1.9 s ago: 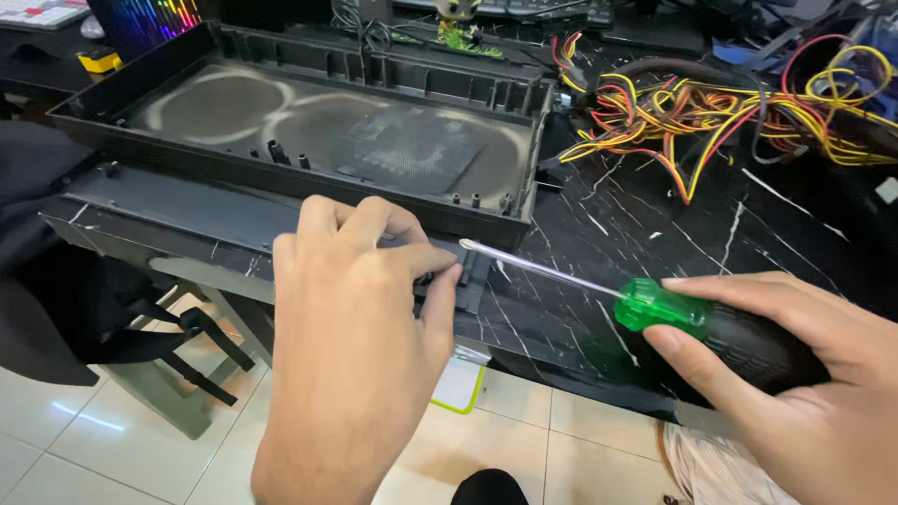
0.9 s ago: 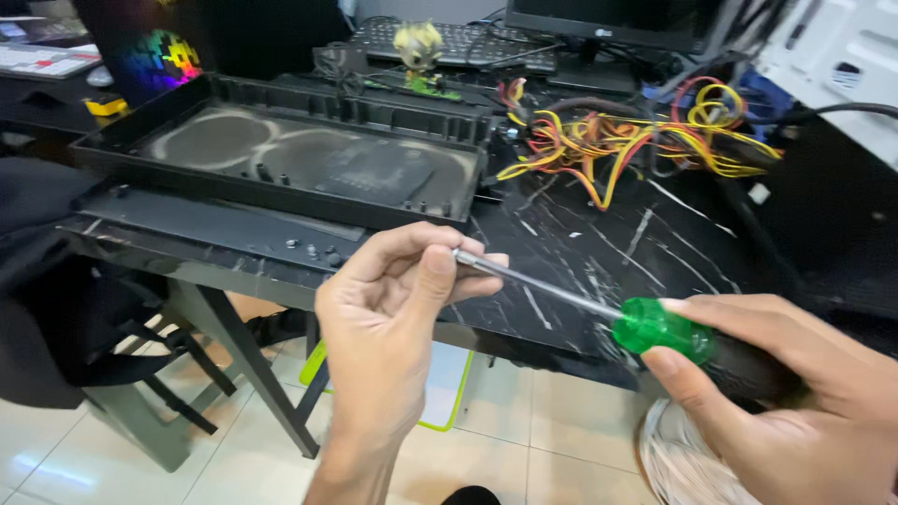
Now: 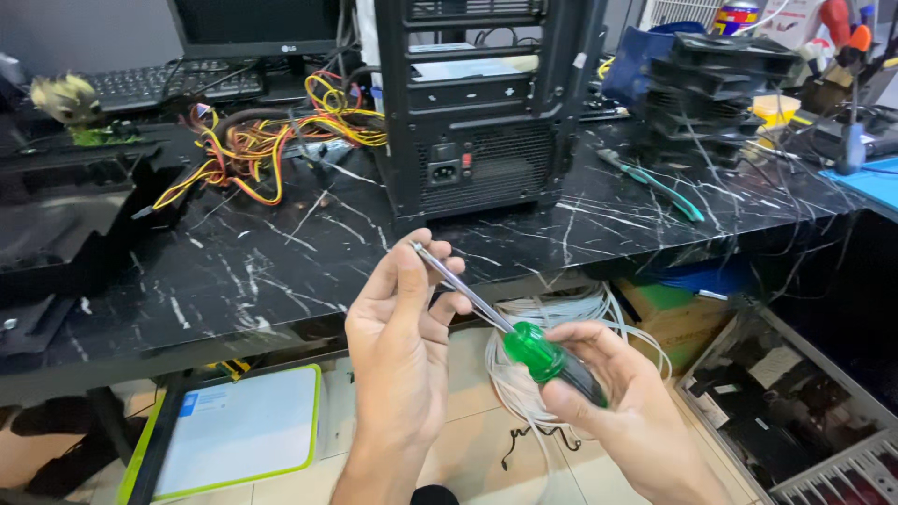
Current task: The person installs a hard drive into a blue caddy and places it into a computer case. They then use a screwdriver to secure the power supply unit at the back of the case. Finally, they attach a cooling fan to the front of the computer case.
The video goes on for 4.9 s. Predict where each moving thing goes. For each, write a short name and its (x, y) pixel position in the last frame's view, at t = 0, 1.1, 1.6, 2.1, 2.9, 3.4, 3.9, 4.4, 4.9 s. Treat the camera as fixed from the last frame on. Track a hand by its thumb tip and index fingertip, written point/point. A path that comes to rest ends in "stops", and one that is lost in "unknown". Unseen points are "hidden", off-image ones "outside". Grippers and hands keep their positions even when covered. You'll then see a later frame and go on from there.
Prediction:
green and black screwdriver: (528, 346) (641, 232) (549, 219) (523, 205) (498, 202) (501, 234) (512, 202) (520, 193) (519, 186)
small silver screw: (415, 245) (480, 133) (439, 146) (427, 142) (419, 142) (413, 141) (408, 147) (412, 146) (421, 144)
left hand: (406, 260)/(430, 241) (458, 203)/(379, 116) (402, 189)/(376, 120) (402, 188)/(376, 122) (473, 184)/(561, 149) (500, 167)/(473, 236) (495, 184)/(538, 181) (512, 203)/(552, 164) (533, 207)/(535, 151)
right hand: (545, 391)/(543, 346) (673, 294)/(783, 270) (557, 268)/(647, 256) (531, 252)/(603, 237) (491, 263)/(564, 212) (490, 285)/(483, 280) (508, 264)/(533, 247) (521, 257)/(570, 232) (532, 233)/(595, 200)

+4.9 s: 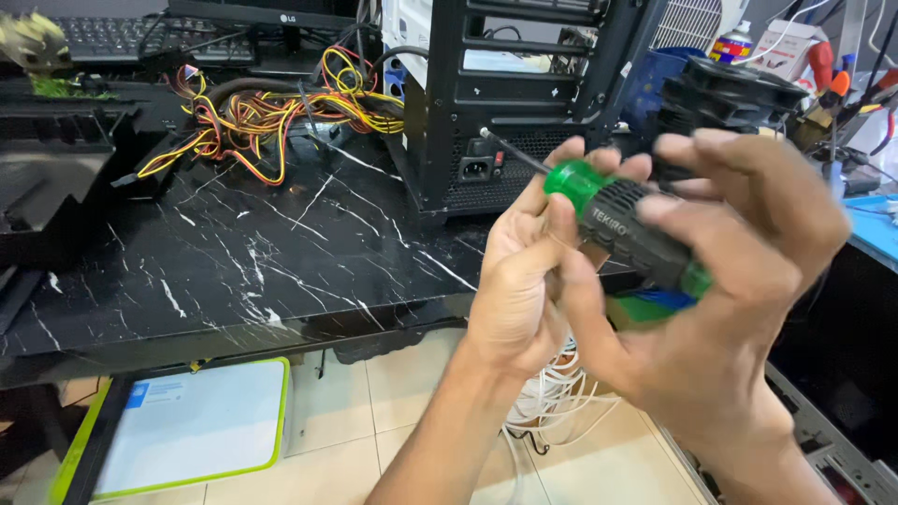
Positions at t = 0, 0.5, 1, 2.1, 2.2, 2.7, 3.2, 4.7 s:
green and black screwdriver: (575, 188) (582, 186) (581, 187) (570, 192) (567, 198) (547, 194) (537, 190) (558, 236)
left hand: (583, 211)/(584, 154) (574, 210)/(595, 145) (573, 209)/(585, 156) (551, 189)/(622, 156) (542, 189)/(595, 142) (516, 244)/(527, 239) (430, 208)/(424, 147) (420, 192)/(391, 131)
right hand: (587, 238)/(678, 208) (593, 260)/(701, 196) (572, 295)/(688, 200) (541, 272)/(666, 210) (577, 262)/(617, 233) (548, 254)/(596, 251) (502, 234)/(561, 242) (562, 275)/(630, 262)

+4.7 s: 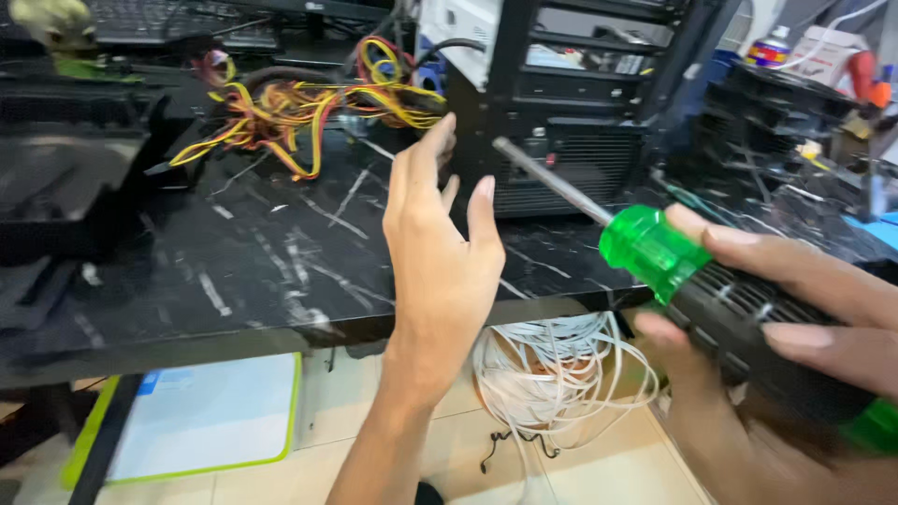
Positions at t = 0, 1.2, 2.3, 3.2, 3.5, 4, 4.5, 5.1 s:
green and black screwdriver: (648, 250) (134, 218) (799, 324) (822, 348) (782, 349) (708, 339) (736, 343) (730, 356)
small silver screw: hidden hidden (649, 213) (726, 279) (684, 281) (564, 252) (576, 270) (614, 292)
left hand: (479, 191)/(453, 124) (16, 271)/(4, 267) (653, 223)/(636, 217) (730, 286)/(716, 271) (695, 295)/(692, 285) (579, 257)/(562, 256) (584, 279)/(577, 271) (625, 300)/(611, 298)
right hand: (647, 291)/(740, 285) (171, 260)/(261, 205) (846, 375)/outside (888, 379)/outside (830, 369)/(868, 357) (719, 378)/(764, 347) (767, 371)/(791, 348) (765, 390)/(796, 362)

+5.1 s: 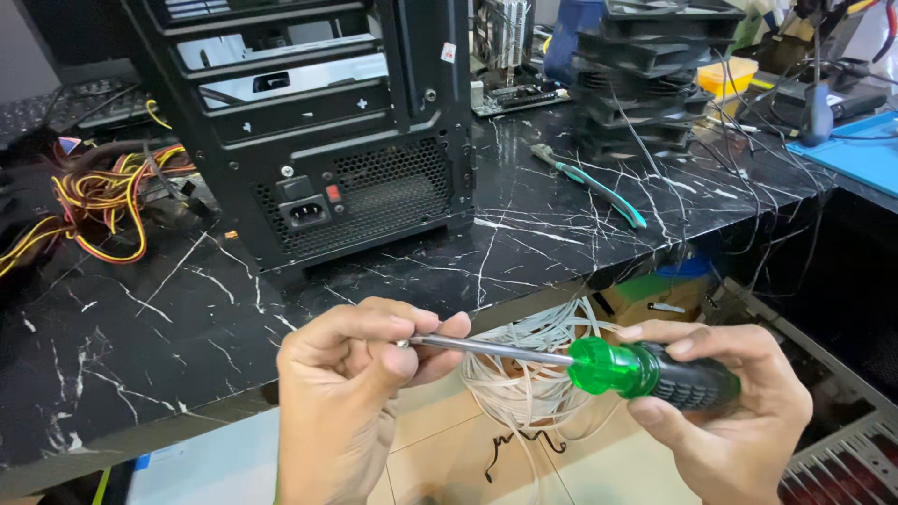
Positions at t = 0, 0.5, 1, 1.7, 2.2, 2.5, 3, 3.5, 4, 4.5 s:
green and black screwdriver: (603, 366) (622, 372) (617, 371) (638, 323) (560, 331) (526, 326) (508, 309) (502, 316) (526, 297) (524, 301)
small silver screw: (404, 341) (407, 347) (415, 351) (456, 246) (457, 259) (431, 256) (411, 250) (427, 250) stops
left hand: (410, 350)/(411, 345) (426, 369)/(415, 349) (434, 374)/(449, 349) (307, 234)/(282, 206) (189, 163)/(219, 161) (206, 91)/(232, 110) (213, 64)/(266, 98) (198, 55)/(305, 111) (195, 51)/(291, 121) (198, 55)/(317, 84)
right hand: (638, 405)/(679, 359) (651, 410)/(704, 365) (646, 406)/(686, 365) (657, 353)/(762, 351) (555, 363)/(624, 368) (524, 359)/(576, 368) (508, 347)/(560, 339) (481, 358)/(532, 347) (512, 327)/(604, 300) (508, 344)/(588, 315)

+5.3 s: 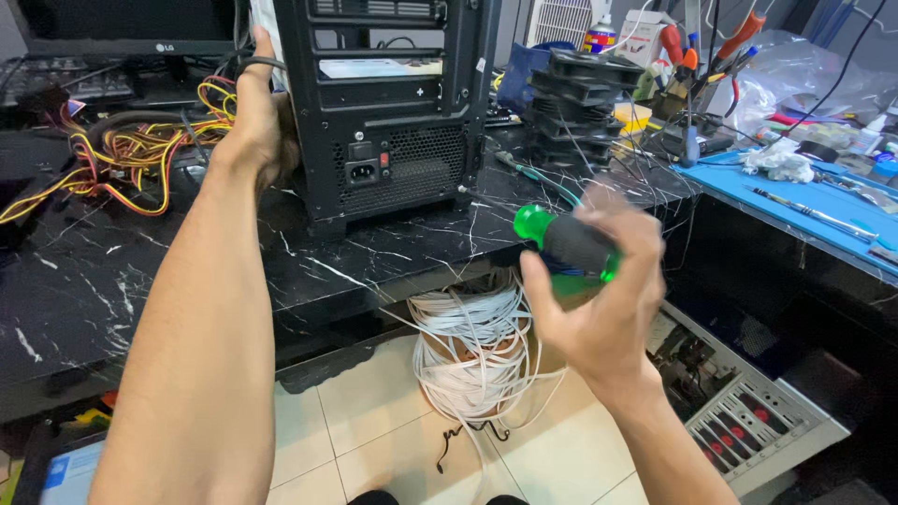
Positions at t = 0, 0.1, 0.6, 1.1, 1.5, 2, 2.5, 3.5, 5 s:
green and black screwdriver: (533, 223) (522, 226) (526, 239) (528, 236) (525, 236) (518, 234) (513, 236) (541, 226) (534, 232)
left hand: (256, 38)/(329, 97) (253, 33)/(331, 91) (253, 31)/(338, 88) (255, 32)/(332, 98) (251, 31)/(332, 89) (247, 38)/(325, 103) (251, 35)/(314, 110) (264, 52)/(325, 113) (256, 42)/(322, 102)
right hand: (525, 263)/(595, 227) (522, 263)/(547, 240) (534, 255)/(576, 258) (509, 264)/(584, 254) (511, 261)/(579, 248) (526, 269)/(553, 245) (506, 280)/(531, 260) (565, 221)/(602, 234) (532, 242)/(596, 244)

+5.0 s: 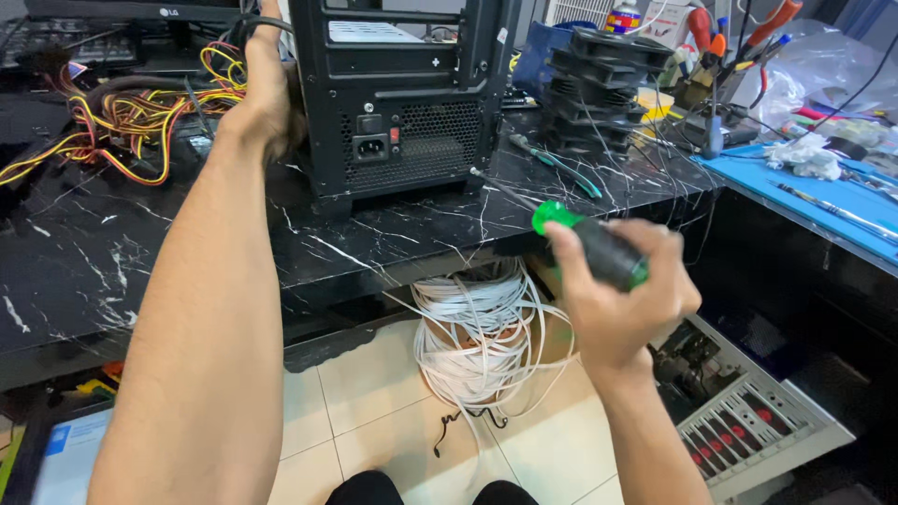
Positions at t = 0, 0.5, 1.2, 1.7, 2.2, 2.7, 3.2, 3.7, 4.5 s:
green and black screwdriver: (553, 220) (540, 230) (536, 227) (538, 225) (544, 224) (621, 250) (538, 164) (517, 161) (517, 170)
left hand: (267, 6)/(334, 75) (263, 1)/(339, 69) outside/(354, 51) outside/(352, 36) (268, 4)/(355, 48) (261, 18)/(356, 60) (301, 112)/(313, 139) (310, 141)/(313, 149) (286, 221)/(274, 166)
right hand: (550, 230)/(619, 235) (551, 270)/(573, 268) (523, 265)/(579, 244) (534, 269)/(582, 254) (543, 256)/(608, 252) (629, 275)/(716, 300) (533, 177)/(571, 164) (523, 178)/(547, 161) (513, 193)/(519, 166)

